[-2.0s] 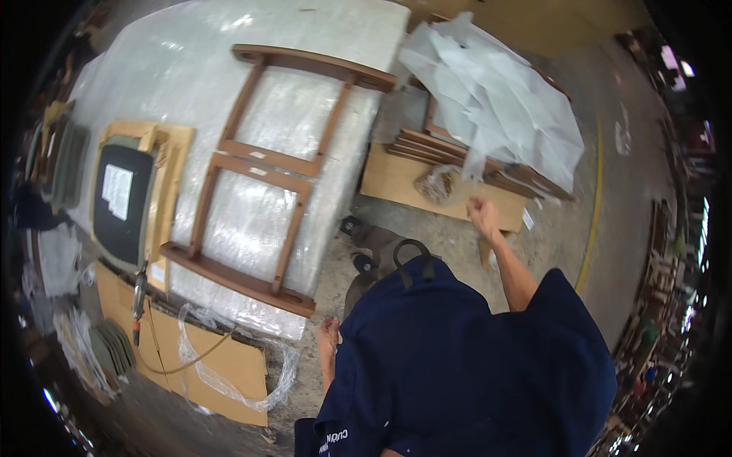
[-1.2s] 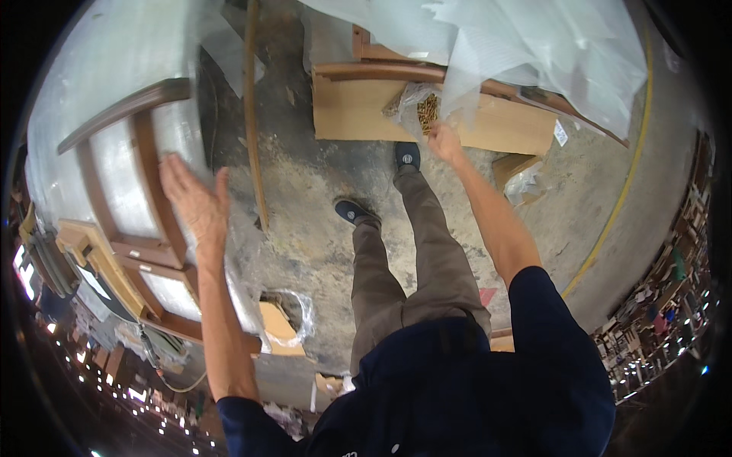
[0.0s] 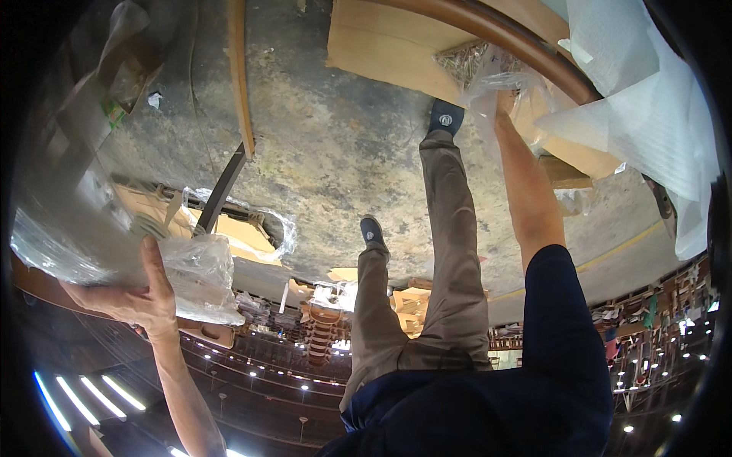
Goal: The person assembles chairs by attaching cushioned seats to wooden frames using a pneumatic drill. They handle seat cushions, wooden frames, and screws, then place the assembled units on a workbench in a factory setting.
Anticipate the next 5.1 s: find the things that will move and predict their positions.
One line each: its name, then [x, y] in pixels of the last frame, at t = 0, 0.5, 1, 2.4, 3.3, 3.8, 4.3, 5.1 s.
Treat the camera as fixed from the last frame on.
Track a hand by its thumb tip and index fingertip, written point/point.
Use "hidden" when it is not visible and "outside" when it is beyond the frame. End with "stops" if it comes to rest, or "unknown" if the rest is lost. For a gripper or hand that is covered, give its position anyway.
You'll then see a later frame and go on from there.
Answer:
handful of brass screws: hidden [506, 90] [508, 90] [134, 329] [158, 309] [142, 310] [138, 314] [125, 318]
left hand: [148, 231]/[59, 257] [151, 229]/[59, 265] [153, 223]/[56, 261] [126, 319]/[116, 329] [145, 298]/[141, 298] [128, 299]/[124, 299] [124, 302]/[119, 305] [108, 305]/[110, 310]
right hand: [493, 87]/[495, 82] [493, 88]/[496, 84] [492, 99]/[489, 95] [132, 373]/[127, 362] [49, 232]/[47, 223] [51, 229]/[50, 226] [76, 282]/[69, 268] unknown

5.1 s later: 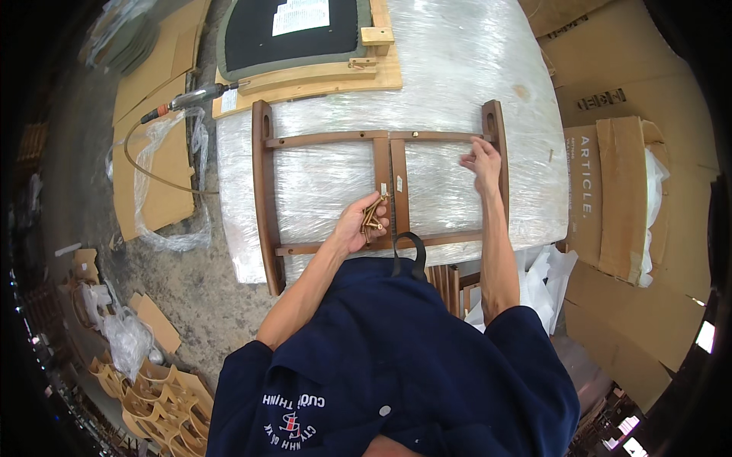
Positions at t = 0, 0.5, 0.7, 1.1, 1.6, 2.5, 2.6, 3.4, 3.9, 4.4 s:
handful of brass screws: [373, 217] [364, 221] [366, 220] [366, 222] [366, 225] [376, 235] [375, 236] [373, 250] [377, 256] [382, 261]
left hand: [374, 193]/[383, 204] [364, 195]/[373, 205] [365, 195]/[375, 204] [365, 198]/[374, 207] [365, 198]/[375, 208] [382, 208]/[388, 221] [381, 211]/[386, 224] [381, 228]/[385, 240] [388, 234]/[390, 246] [393, 239]/[396, 252]
right hand: [471, 144]/[468, 142] [486, 136]/[484, 133] [484, 134]/[482, 132] [482, 132]/[481, 129] [483, 135]/[482, 132] [395, 213]/[393, 211] [405, 212]/[403, 211] [431, 240]/[432, 240] [423, 241]/[428, 236] [460, 237]/[461, 236]

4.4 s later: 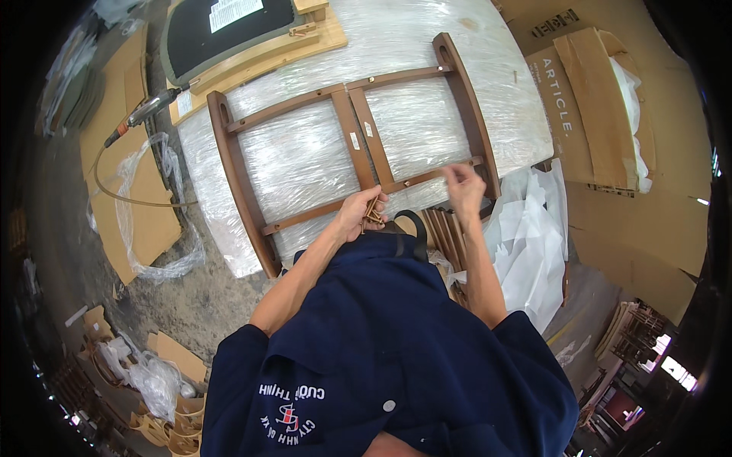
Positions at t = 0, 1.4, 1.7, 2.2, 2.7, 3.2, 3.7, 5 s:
handful of brass screws: [372, 213] [359, 198] [355, 199] [326, 203] [315, 214] [308, 216] [299, 236] [300, 250]
left hand: [377, 187]/[384, 200] [351, 175]/[366, 175] [350, 178]/[361, 180] [320, 183]/[324, 178] [306, 194]/[310, 190] [296, 197]/[304, 195] [286, 213]/[296, 209] [281, 236]/[290, 228]
right hand: [445, 170]/[446, 169] [368, 203]/[364, 188] [367, 199]/[363, 190] [375, 188]/[379, 189] [356, 200]/[359, 195] [347, 121]/[355, 120] [325, 96]/[333, 91] [254, 116]/[258, 115]

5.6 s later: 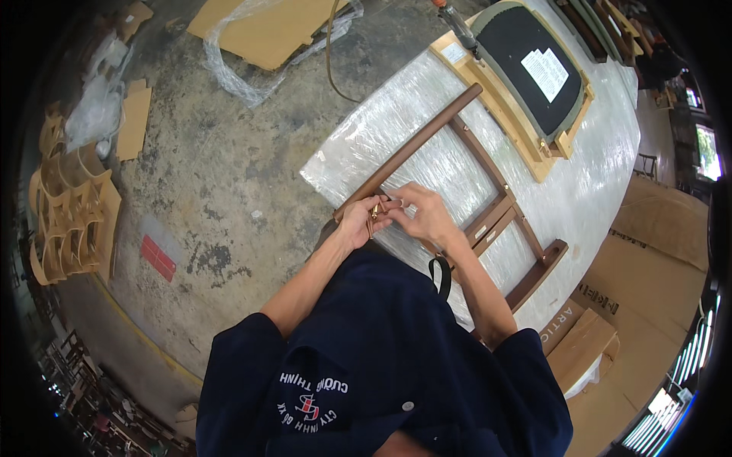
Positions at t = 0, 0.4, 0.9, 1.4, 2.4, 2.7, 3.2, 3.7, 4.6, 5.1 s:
handful of brass screws: [374, 215] [370, 230] [365, 233] [364, 232] [383, 305] [368, 323] [369, 340] [330, 325] [331, 333] [337, 316]
brown wooden chair side frame: hidden hidden hidden hidden hidden hidden hidden [336, 390] [342, 425] [345, 415]
left hand: [376, 196]/[389, 200] [374, 209]/[382, 214] [365, 211]/[379, 219] [367, 213]/[380, 221] [397, 300]/[397, 305] [377, 329]/[375, 326] [377, 344]/[374, 343] [340, 326]/[341, 321] [343, 335]/[344, 332] [353, 320]/[353, 318]
right hand: [399, 208]/[394, 191] [395, 205]/[394, 199] [397, 209]/[396, 202] [393, 206]/[396, 192] [382, 331]/[388, 326] [376, 353]/[378, 350] [363, 364]/[370, 364] [344, 381]/[340, 376] [331, 430]/[330, 426] [306, 430]/[308, 420]

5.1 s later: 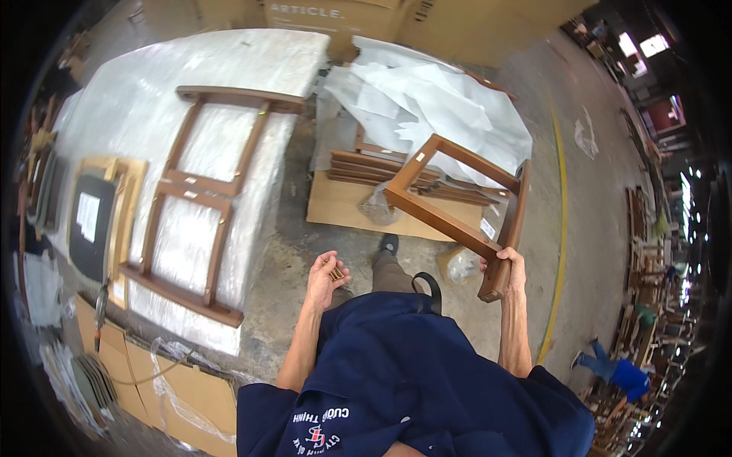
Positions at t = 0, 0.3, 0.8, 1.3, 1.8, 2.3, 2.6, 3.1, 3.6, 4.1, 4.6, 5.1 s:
handful of brass screws: [336, 273] [292, 300] [261, 323] [232, 300] [210, 255] [204, 219] [210, 229] [207, 230] [208, 229] [203, 249] [202, 245] [187, 248]
brown wooden chair side frame: [463, 206] [365, 158] [205, 176] [187, 201] [184, 205] [175, 206] [180, 208] [178, 209] [177, 208] [176, 213] [176, 211] [170, 213]
left hand: [332, 257]/[335, 254] [283, 280]/[289, 278] [245, 309]/[251, 304] [216, 295]/[217, 288] [199, 249]/[203, 245] [195, 214]/[200, 208] [202, 219]/[209, 215] [206, 225]/[209, 219] [209, 224]/[207, 217] [201, 246]/[203, 240] [199, 245]/[202, 239] [185, 244]/[187, 241]
right hand: [499, 251]/[489, 247] [425, 233]/[417, 216] [263, 184]/[264, 173] [221, 176]/[224, 174] [221, 173]/[223, 166] [201, 207]/[198, 202] [224, 185]/[225, 184] [234, 193]/[234, 190] [193, 206]/[194, 204] [165, 145]/[165, 142] [167, 150]/[164, 148] [178, 242]/[180, 242]

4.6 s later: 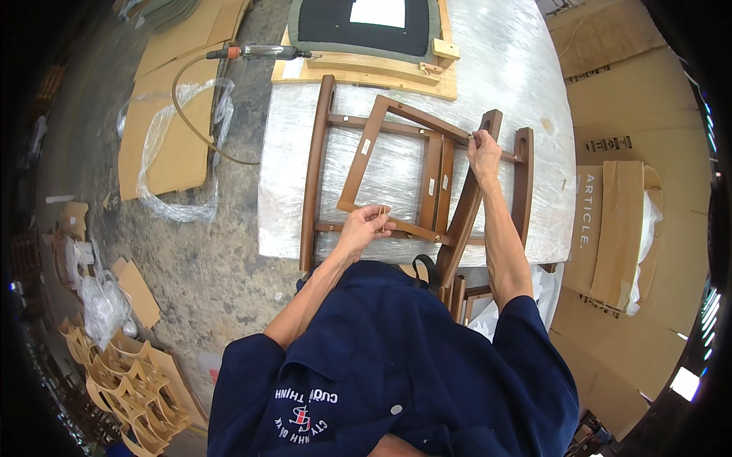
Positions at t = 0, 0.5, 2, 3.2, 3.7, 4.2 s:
left hand: [385, 215]/[388, 209] [385, 201]/[386, 196] [352, 199]/[364, 199] [268, 303]/[274, 302] [219, 316]/[222, 317] [169, 220]/[172, 224]
right hand: [474, 137]/[476, 133] [387, 192]/[385, 190] [379, 190]/[384, 171] [372, 215]/[372, 204] [312, 226]/[314, 213] [175, 104]/[174, 98]

